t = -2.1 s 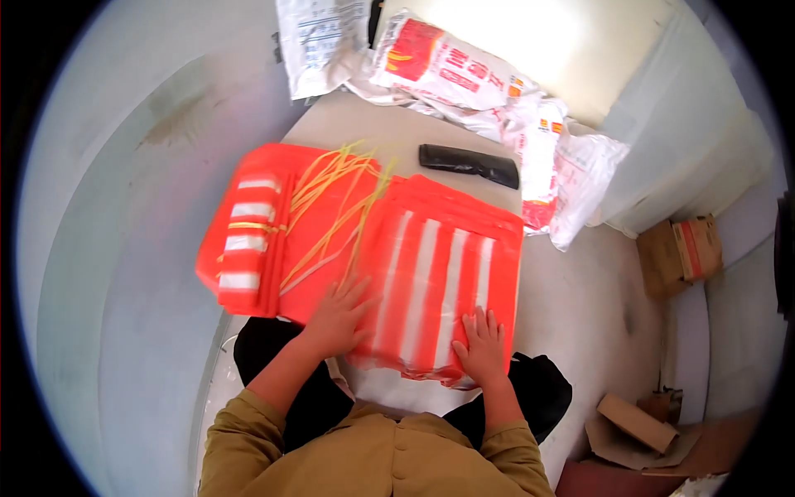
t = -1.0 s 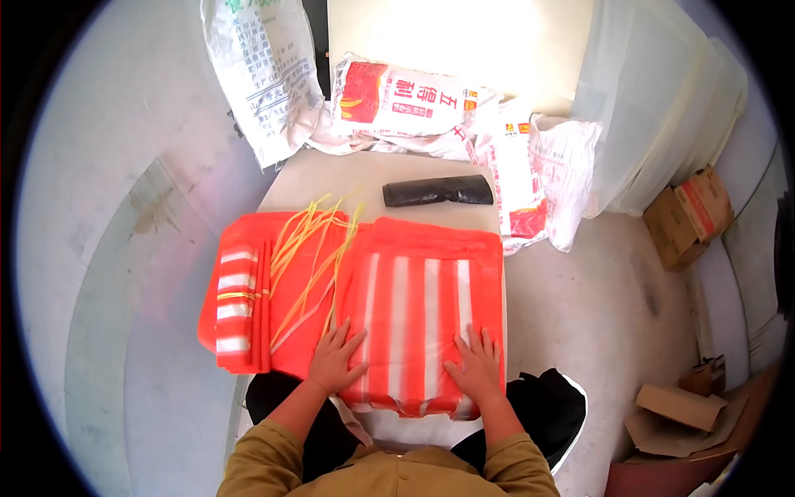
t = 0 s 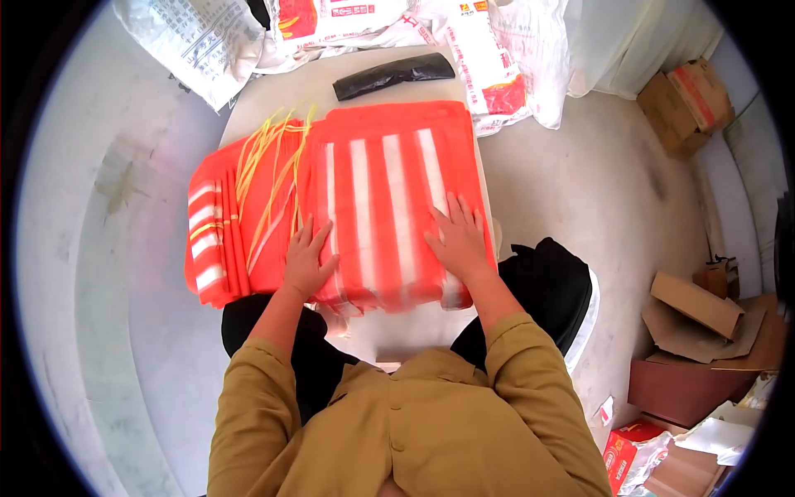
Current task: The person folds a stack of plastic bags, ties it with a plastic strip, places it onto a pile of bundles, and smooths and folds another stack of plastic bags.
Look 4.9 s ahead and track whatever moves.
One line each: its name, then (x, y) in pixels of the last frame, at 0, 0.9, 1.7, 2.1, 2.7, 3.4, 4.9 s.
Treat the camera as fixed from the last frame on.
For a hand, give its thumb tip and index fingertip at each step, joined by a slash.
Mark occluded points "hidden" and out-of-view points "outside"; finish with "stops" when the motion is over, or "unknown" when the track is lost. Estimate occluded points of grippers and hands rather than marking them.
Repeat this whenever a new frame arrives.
left hand: (336, 258)/(329, 223) (372, 237)/(377, 201) (371, 189)/(377, 186) (374, 191)/(379, 186) (375, 199)/(377, 192) stops
right hand: (427, 236)/(435, 207) (436, 177)/(445, 154) (388, 202)/(380, 195) (387, 194)/(390, 178) (390, 186)/(393, 187) stops

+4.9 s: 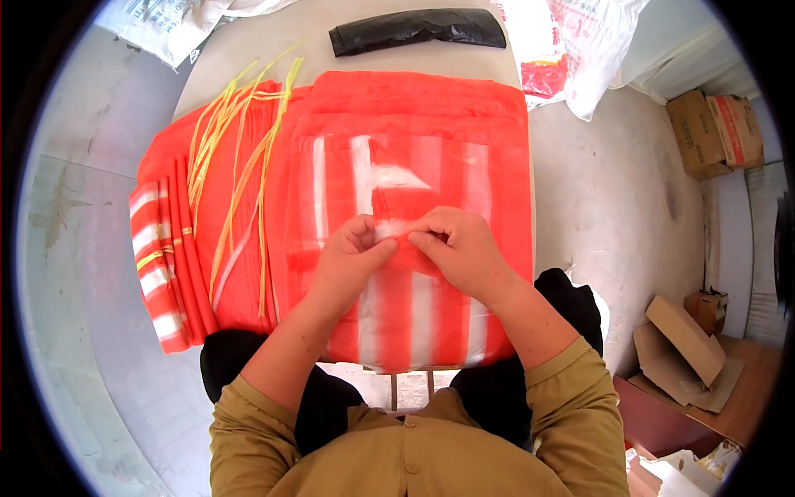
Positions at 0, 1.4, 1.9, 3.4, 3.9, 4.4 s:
right hand: (416, 237)/(412, 234) (438, 216)/(437, 203) (411, 240)/(411, 238) (417, 230)/(422, 231) (409, 244)/(412, 237) (443, 208)/(440, 206)

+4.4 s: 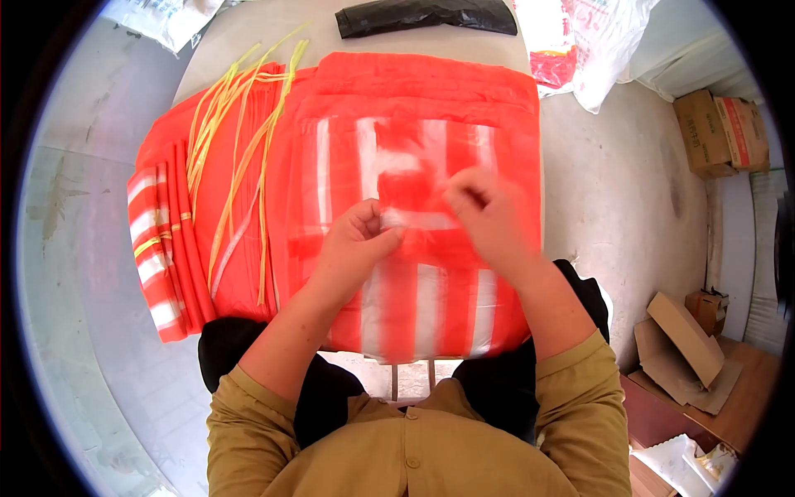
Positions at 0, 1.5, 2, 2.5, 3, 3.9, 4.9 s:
right hand: (453, 193)/(449, 191) (424, 221)/(421, 217) (461, 196)/(468, 187) (416, 229)/(417, 224) (510, 161)/(515, 153) (428, 217)/(425, 215) (434, 207)/(436, 210)

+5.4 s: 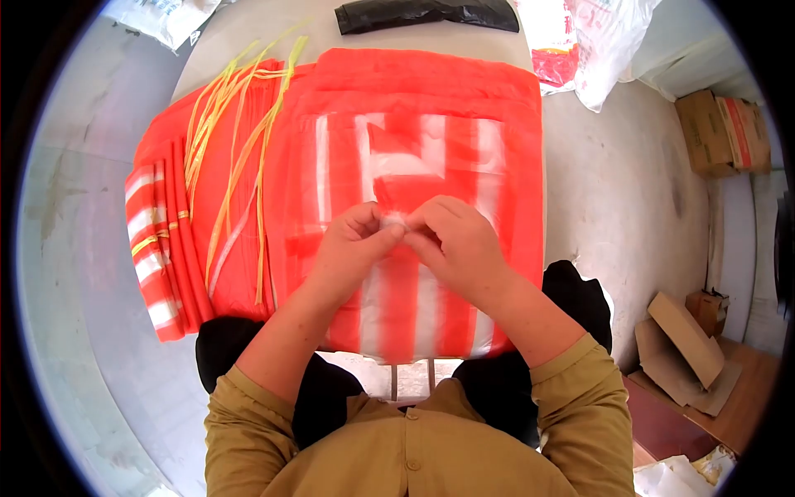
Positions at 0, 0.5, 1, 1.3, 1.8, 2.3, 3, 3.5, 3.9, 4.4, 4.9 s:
left hand: (398, 228)/(395, 230) (396, 225)/(396, 225) (400, 223)/(395, 229) (397, 226)/(391, 228) (399, 224)/(398, 225) (393, 225)/(376, 185) (402, 232)/(397, 231) (400, 229)/(397, 231) (396, 226)/(401, 203) (400, 227)/(378, 168) (400, 225)/(374, 169)
right hand: (410, 233)/(416, 226) (420, 222)/(420, 220) (478, 181)/(481, 169) (415, 232)/(418, 223) (469, 176)/(465, 177) (430, 212)/(422, 204) (422, 224)/(423, 206) (439, 212)/(442, 196) (483, 184)/(492, 164) (421, 227)/(423, 225) (417, 237)/(426, 221)

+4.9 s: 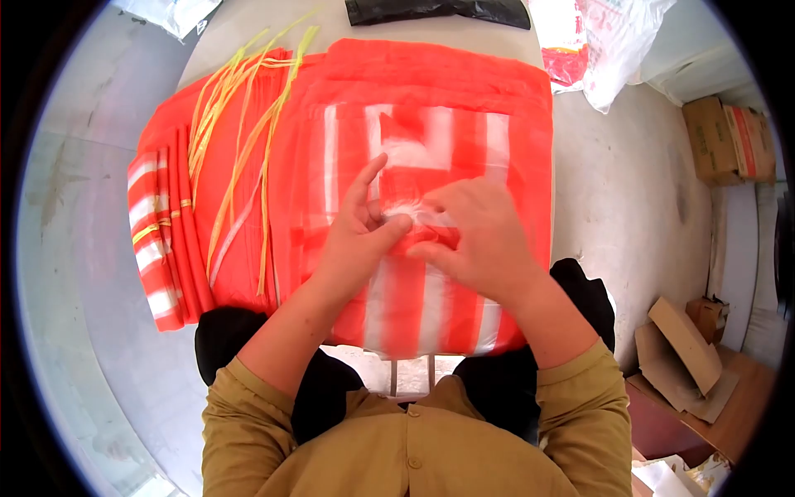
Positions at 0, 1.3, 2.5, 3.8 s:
left hand: (409, 218)/(383, 160) (404, 217)/(379, 158) (405, 221)/(382, 161) (404, 217)/(394, 185)

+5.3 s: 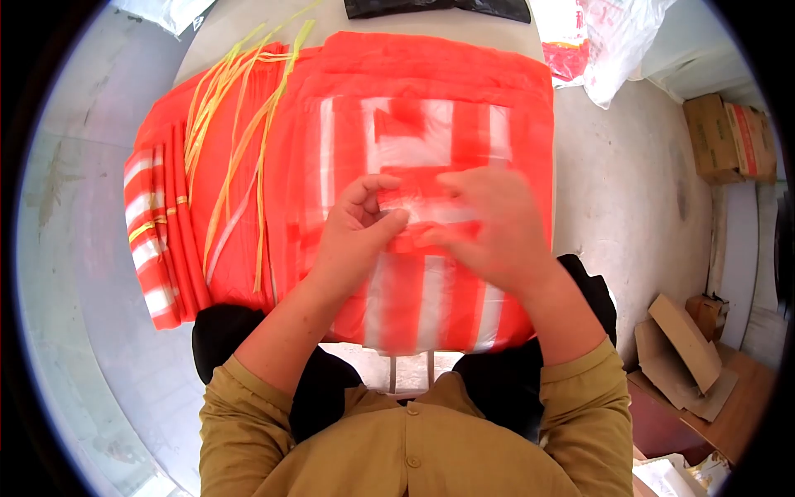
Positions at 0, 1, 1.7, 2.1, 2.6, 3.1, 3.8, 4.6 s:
left hand: (404, 213)/(398, 183) (403, 217)/(380, 152) (404, 216)/(381, 155) stops
right hand: (448, 210)/(458, 188) (423, 220)/(426, 216) (501, 169)/(512, 147) (428, 216)/(434, 212) (448, 213)/(461, 188) (424, 219)/(427, 214) (418, 226)/(422, 210) (428, 226)/(436, 197)

